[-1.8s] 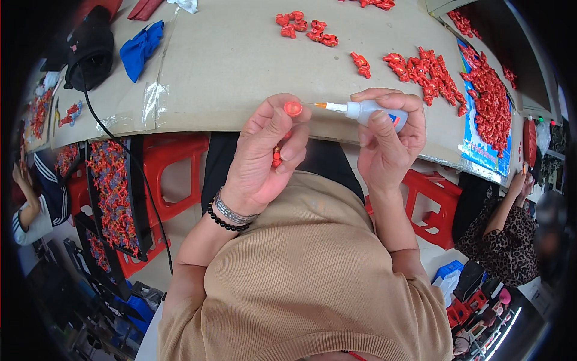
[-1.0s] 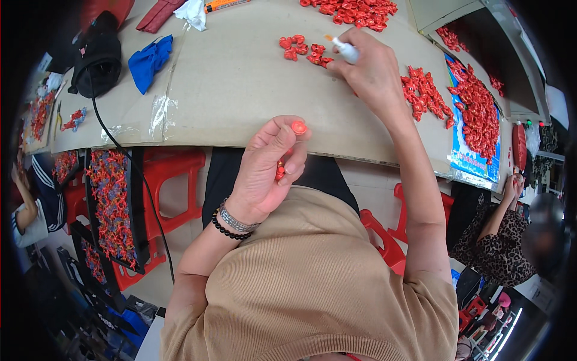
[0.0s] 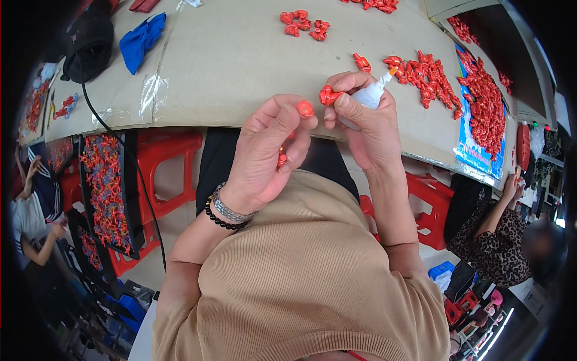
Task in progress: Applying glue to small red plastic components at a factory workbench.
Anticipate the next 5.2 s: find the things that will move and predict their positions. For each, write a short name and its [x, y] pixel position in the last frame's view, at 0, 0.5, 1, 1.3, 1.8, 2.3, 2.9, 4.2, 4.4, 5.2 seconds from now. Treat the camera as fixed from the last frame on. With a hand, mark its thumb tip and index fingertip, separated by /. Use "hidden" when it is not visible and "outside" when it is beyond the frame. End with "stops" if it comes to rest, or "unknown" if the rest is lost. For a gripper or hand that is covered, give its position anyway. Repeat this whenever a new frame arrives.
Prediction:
white glue bottle with orange nozzle: [368, 96] [371, 119] [364, 120] [363, 123] [354, 120] [366, 106] [371, 102] [399, 87] [414, 78] [414, 87]
small round red plastic part: [305, 109] [306, 110] [303, 113] [302, 114] [295, 107] [315, 106] [320, 100] [356, 83] [377, 68] hidden
red molded plastic piece: [330, 95] [320, 104] [315, 108] [314, 109] [304, 106] [323, 101] [328, 96] [362, 82] [383, 70] hidden
handful of small red plastic parts: [282, 159] [283, 157] [271, 131] [269, 134] hidden hidden hidden [285, 129] stops
left hand: [286, 104]/[305, 108] [295, 108]/[302, 108] [301, 116]/[299, 114] [301, 117]/[296, 116] [300, 109]/[297, 107] [314, 108]/[308, 108] [316, 102]/[311, 102] [296, 89]/[302, 84] [293, 91]/[300, 83] [296, 83]/[310, 89]
right hand: [338, 94]/[338, 87] [325, 110]/[333, 101] [317, 116]/[327, 106] [316, 115]/[324, 108] [323, 110]/[323, 99] [330, 102]/[336, 101] [338, 95]/[343, 89] [371, 80]/[373, 78] [391, 70]/[392, 68] [391, 75]/[394, 62]

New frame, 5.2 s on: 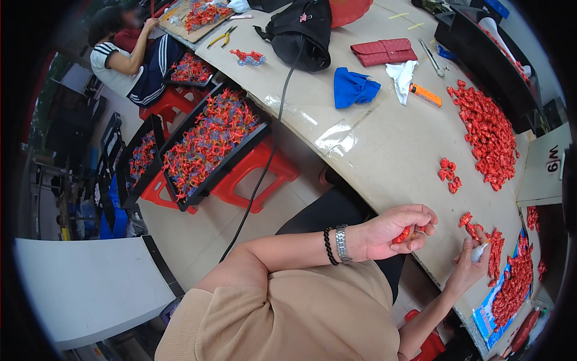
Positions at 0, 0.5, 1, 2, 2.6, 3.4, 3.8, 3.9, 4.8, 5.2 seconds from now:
white glue bottle with orange nozzle: [479, 252] [472, 248] [471, 247] [469, 248] [443, 250] [441, 222] [439, 208] [440, 209] [447, 215] [440, 223]
red figurine on translucent purple base: [256, 57] [256, 57] [256, 57] [259, 49] hidden hidden [423, 186] [425, 185] [434, 196] [425, 195]
left hand: [428, 214]/[432, 222] [538, 165]/[527, 191] [274, 22]/[269, 18] [256, 44]/[254, 44] [385, 119]/[386, 123] [427, 170]/[422, 173] [427, 165]/[424, 168] [430, 164]/[426, 169] [436, 175]/[431, 182] [428, 177]/[427, 182]
right hand: [471, 237]/[478, 229] [465, 233]/[468, 227] [463, 235]/[465, 232] [460, 236]/[463, 234] [417, 187]/[423, 169] [422, 195]/[425, 187] [423, 195]/[426, 187] [424, 197]/[427, 189] [431, 204]/[437, 198] [423, 205]/[429, 199]

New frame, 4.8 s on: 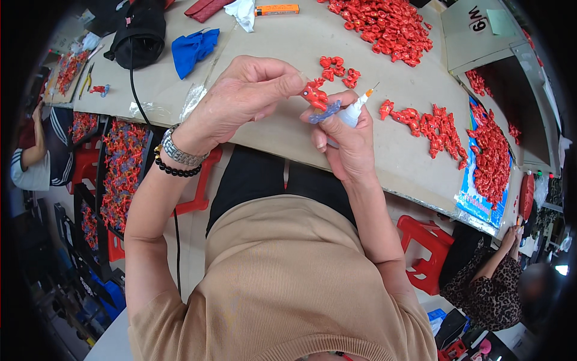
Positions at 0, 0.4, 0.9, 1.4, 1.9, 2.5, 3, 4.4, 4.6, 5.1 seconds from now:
white glue bottle with orange nozzle: [351, 114] [348, 126] [345, 132] [343, 136] [338, 143] [337, 140] [335, 142] [343, 140] [339, 140] [353, 138]
red figurine on translucent purple base: [318, 100] [305, 106] [302, 109] [299, 112] [294, 115] [295, 113] [294, 112] [295, 129] [288, 133] [87, 59]
handful of small red plastic parts: hidden hidden [259, 102] [266, 107] [265, 108] [266, 105] [264, 105] [254, 120] hidden hidden
left hand: [300, 77]/[307, 88] [294, 85]/[303, 90] [290, 108]/[302, 86] [300, 122]/[304, 91] [295, 124]/[300, 102] [296, 120]/[304, 101] [294, 113]/[306, 91] [282, 121]/[301, 117] [271, 119]/[294, 116] [89, 60]/[84, 56]
right hand: [323, 111]/[328, 102] [313, 117]/[318, 107] [310, 122]/[314, 112] [308, 125]/[315, 116] [302, 132]/[309, 124] [301, 132]/[310, 124] [306, 131]/[310, 122] [311, 126]/[322, 120] [315, 129]/[320, 119] [324, 125]/[332, 120]

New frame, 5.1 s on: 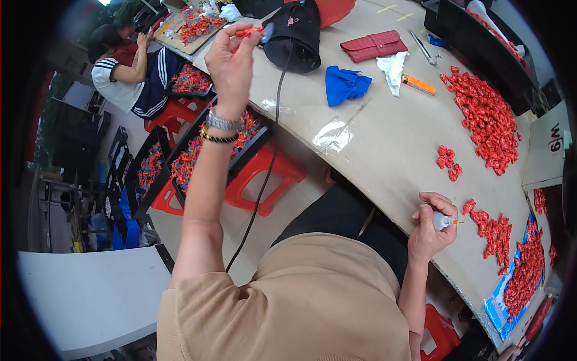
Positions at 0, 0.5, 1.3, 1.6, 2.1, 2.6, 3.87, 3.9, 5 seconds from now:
white glue bottle with orange nozzle: [441, 221] [440, 218] [440, 217] [465, 235] [480, 245] [462, 236] [448, 244] stops
red figurine on translucent purple base: [255, 32] [246, 65] [241, 62] stops
handful of small red plastic parts: hidden hidden hidden hidden [426, 217] [387, 215] [395, 224] stops
left hand: [258, 35]/[252, 28] [248, 66]/[244, 63] [325, 75]/[331, 74] [496, 193]/[492, 191] [450, 203]/[455, 204] [413, 199]/[424, 187] [410, 193]/[418, 208] stops
right hand: [425, 202]/[432, 201] [421, 200]/[429, 198] [424, 199]/[430, 198] [456, 220]/[460, 217] [468, 239]/[490, 223] [452, 236]/[474, 219] [439, 242]/[456, 239] [438, 242]/[455, 238] [434, 241]/[451, 238]

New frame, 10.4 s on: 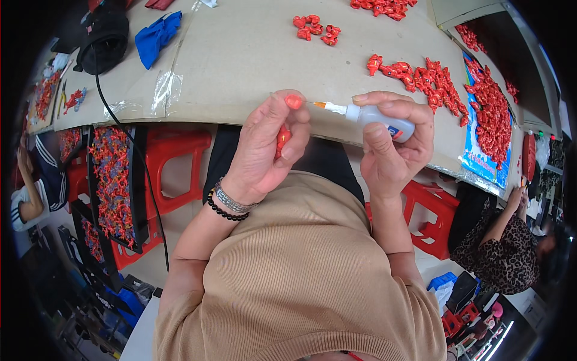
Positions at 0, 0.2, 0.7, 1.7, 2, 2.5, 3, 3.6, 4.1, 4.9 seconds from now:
white glue bottle with orange nozzle: [379, 120] [376, 116] [368, 115] [363, 117] [360, 115] [359, 115] [364, 116] [369, 123] [366, 118] [372, 114]
small round red plastic part: [294, 101] [291, 104] [284, 110] [289, 113] [290, 114] [288, 112] [287, 110] [288, 111] [288, 105] [287, 102]
left hand: [277, 93]/[300, 100] [271, 91]/[300, 107] [271, 88]/[287, 122] unknown
right hand: [366, 123]/[387, 110] [366, 118]/[385, 103] [361, 116]/[376, 101] [353, 119]/[369, 103] [349, 118]/[365, 101] [348, 118]/[365, 102] [352, 117]/[370, 102] [358, 124]/[377, 109] [359, 119]/[376, 103] [366, 114]/[382, 99]

